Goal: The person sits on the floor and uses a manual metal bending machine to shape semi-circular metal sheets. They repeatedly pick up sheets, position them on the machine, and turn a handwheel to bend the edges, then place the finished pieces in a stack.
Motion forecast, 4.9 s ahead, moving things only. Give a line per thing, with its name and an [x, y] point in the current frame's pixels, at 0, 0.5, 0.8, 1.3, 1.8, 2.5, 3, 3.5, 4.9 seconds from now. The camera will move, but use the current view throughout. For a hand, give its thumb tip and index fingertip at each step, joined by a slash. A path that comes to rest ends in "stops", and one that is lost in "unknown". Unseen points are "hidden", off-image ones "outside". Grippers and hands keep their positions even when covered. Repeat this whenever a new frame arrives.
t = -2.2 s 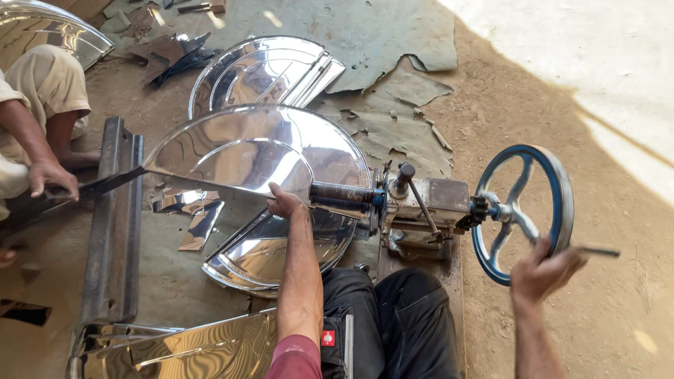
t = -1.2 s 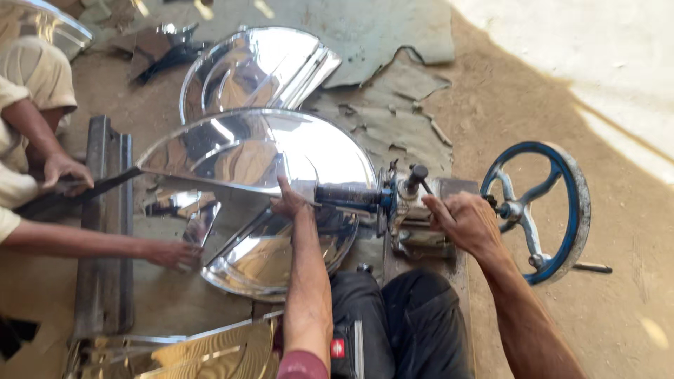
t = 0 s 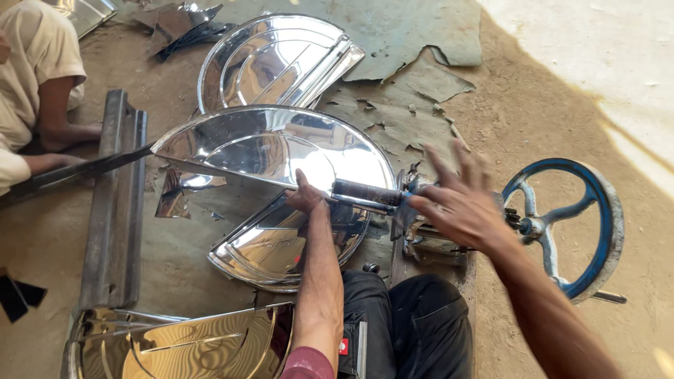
semi-circular polished steel sheet: [276, 153] [271, 154] [213, 151] outside outside outside stops
semi-circular polished steel sheet: [279, 244] [279, 244] [279, 244] [279, 244] [279, 244] [279, 244] [298, 232] [189, 302] [188, 291]
metal screw lever with knob: [434, 195] [449, 149] [444, 142] [439, 149] [439, 143] [441, 146] [442, 145] [446, 153] [446, 153]
left hand: [297, 166]/[293, 181] [291, 164]/[292, 176] [237, 176]/[238, 182] outside outside [298, 261]/[305, 258] [284, 242]/[282, 241] [190, 330]/[180, 321] [179, 315]/[169, 308]
right hand: [422, 187]/[427, 194] [425, 156]/[457, 134] [424, 153]/[453, 134] [425, 160]/[449, 145] [431, 161]/[448, 141] [432, 159]/[447, 145] [431, 160]/[451, 137] [342, 253]/[353, 228] [334, 243]/[335, 228]

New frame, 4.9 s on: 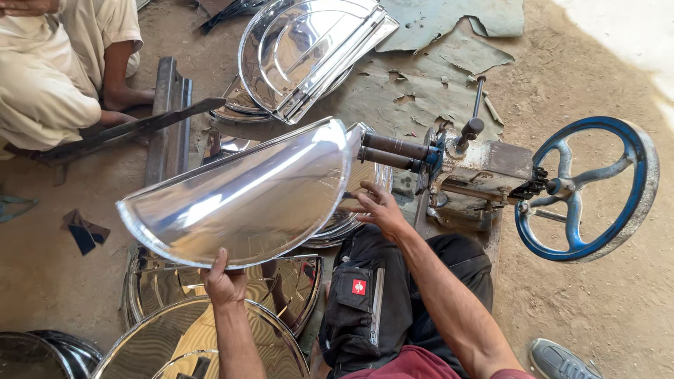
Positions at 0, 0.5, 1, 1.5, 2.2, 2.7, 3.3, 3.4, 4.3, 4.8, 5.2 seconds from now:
semi-circular polished steel sheet: [244, 200] [300, 187] [306, 177] [271, 198] [301, 184] [306, 176] stops
metal screw lever with knob: [477, 104] [477, 104] [477, 104] [477, 104] [477, 104] [477, 104] [482, 146] [479, 140] [452, 152] [498, 110] [501, 147]
left hand: [225, 248]/[217, 242] [295, 213]/[292, 210] [296, 202]/[288, 199] [274, 254]/[264, 243] [245, 208]/[224, 203] [246, 190]/[223, 183] [248, 192]/[225, 186] [248, 193]/[225, 187] [253, 197]/[229, 191] [252, 202]/[228, 195] [253, 205]/[227, 200]
right hand: [363, 196]/[364, 184] [407, 218]/[408, 207] [406, 222]/[407, 210] [347, 198]/[358, 177] [377, 203]/[381, 195] [415, 188]/[420, 188] [482, 149]/[487, 126] [461, 143]/[460, 117] [429, 176]/[432, 165] [504, 90]/[519, 109] [528, 168]/[543, 172]

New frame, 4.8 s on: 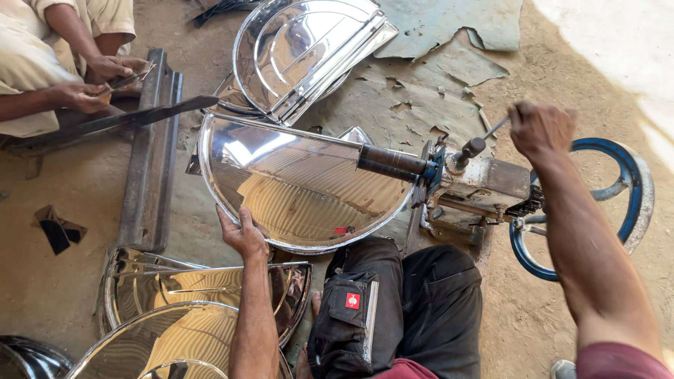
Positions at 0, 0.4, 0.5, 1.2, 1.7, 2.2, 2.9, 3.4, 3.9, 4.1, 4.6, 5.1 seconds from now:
metal screw lever with knob: [497, 126] [499, 164] [500, 167] [488, 160] [497, 141] [490, 135] [484, 180] [480, 174] [470, 166] [468, 165] [469, 173] [469, 173]
left hand: [244, 208]/[218, 199] [245, 211]/[217, 205] [245, 213]/[218, 206] [252, 223]/[225, 218] [252, 223]/[224, 218] [252, 226]/[226, 221] [252, 228]/[225, 224] [213, 202]/[229, 215] [216, 205]/[232, 205] [216, 207]/[232, 208] [216, 206]/[233, 205] [222, 206]/[238, 205]
right hand: [504, 107]/[518, 127] [526, 187]/[540, 192] [521, 193]/[537, 197] [497, 169]/[487, 169] [516, 107]/[525, 139] [495, 114]/[501, 132] [491, 203]/[518, 179] [520, 160]/[516, 145] [473, 162]/[473, 157] [483, 156]/[480, 156] [620, 173]/[631, 189] [612, 214]/[644, 225]

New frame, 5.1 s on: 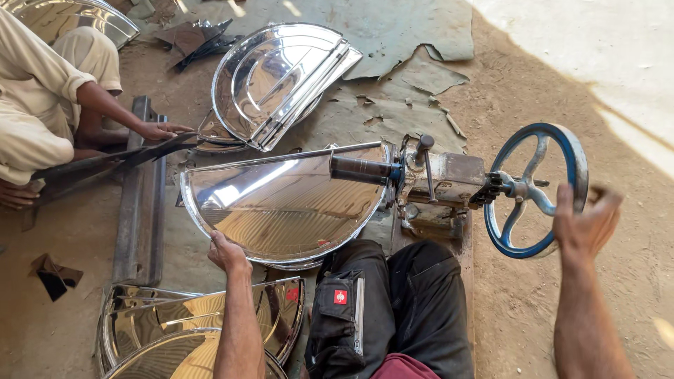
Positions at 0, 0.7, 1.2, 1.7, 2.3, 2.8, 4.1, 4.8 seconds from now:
semi-circular polished steel sheet: [286, 206] [294, 202] [292, 202] [299, 200] [311, 203] [315, 197] stops
left hand: [211, 231]/[226, 229] [223, 241]/[239, 239] [228, 244]/[240, 241] [257, 251]/[277, 259] [237, 201]/[222, 213] [236, 203]/[226, 216] [240, 205]/[233, 215] [240, 202]/[232, 214]
right hand: [560, 188]/[589, 194] [558, 214]/[568, 221] [561, 164]/[572, 175] [557, 190]/[586, 195] [565, 147]/[577, 167] [564, 199]/[571, 211] [504, 158]/[511, 140] [561, 153]/[579, 155]

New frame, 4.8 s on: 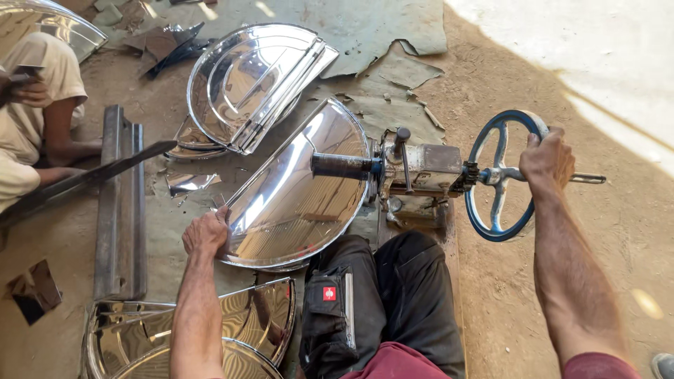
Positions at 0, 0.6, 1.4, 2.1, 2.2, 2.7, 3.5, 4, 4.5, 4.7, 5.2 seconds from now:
semi-circular polished steel sheet: [300, 192] [303, 187] [309, 174] [310, 166] [307, 166] [309, 166] [307, 166] [305, 160] [302, 156] stops
left hand: [223, 207]/[216, 218] [230, 206]/[222, 219] [267, 219]/[265, 235] [288, 219]/[295, 235] [289, 222]/[296, 237] [292, 224]/[299, 238] [296, 209]/[306, 214] [304, 203]/[315, 211] stops
right hand: [529, 138]/[546, 139] [533, 144]/[550, 151] [533, 146]/[561, 144] [529, 181]/[548, 188] [536, 157]/[555, 157] [538, 158]/[545, 168] [533, 152]/[543, 164] [529, 194]/[547, 199] [542, 176]/[542, 188] [541, 182]/[540, 192] [532, 147]/[553, 149]

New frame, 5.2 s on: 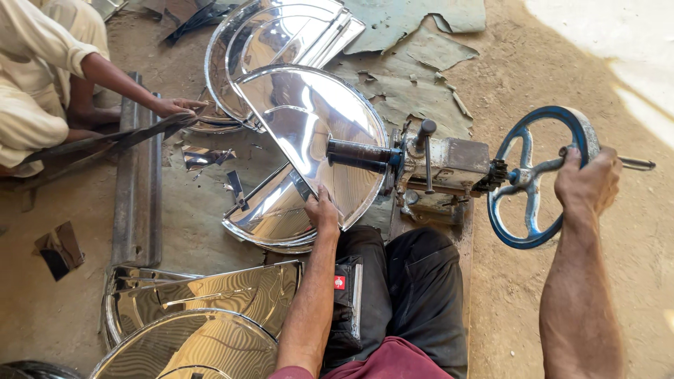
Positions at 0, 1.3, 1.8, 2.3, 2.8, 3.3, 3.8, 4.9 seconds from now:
semi-circular polished steel sheet: [320, 137] [320, 135] [317, 130] [303, 124] [292, 119] [290, 119] [289, 115] [117, 281]
metal screw lever with knob: [428, 158] [428, 158] [428, 158] [428, 158] [428, 158] [428, 158] [454, 128] [440, 144]
left hand: [320, 185]/[329, 195] [282, 135]/[289, 145] [282, 133]/[292, 145] [278, 138]/[289, 148] [275, 137]/[286, 147] [283, 138]/[286, 140] [301, 143]/[282, 134] [86, 312]/[98, 330]
right hand: [572, 148]/[597, 151] [573, 167]/[606, 168] [579, 169]/[587, 184] [564, 189]/[596, 193] [551, 229]/[557, 237] [434, 185]/[440, 171] [473, 126]/[470, 137] [414, 133]/[434, 153]

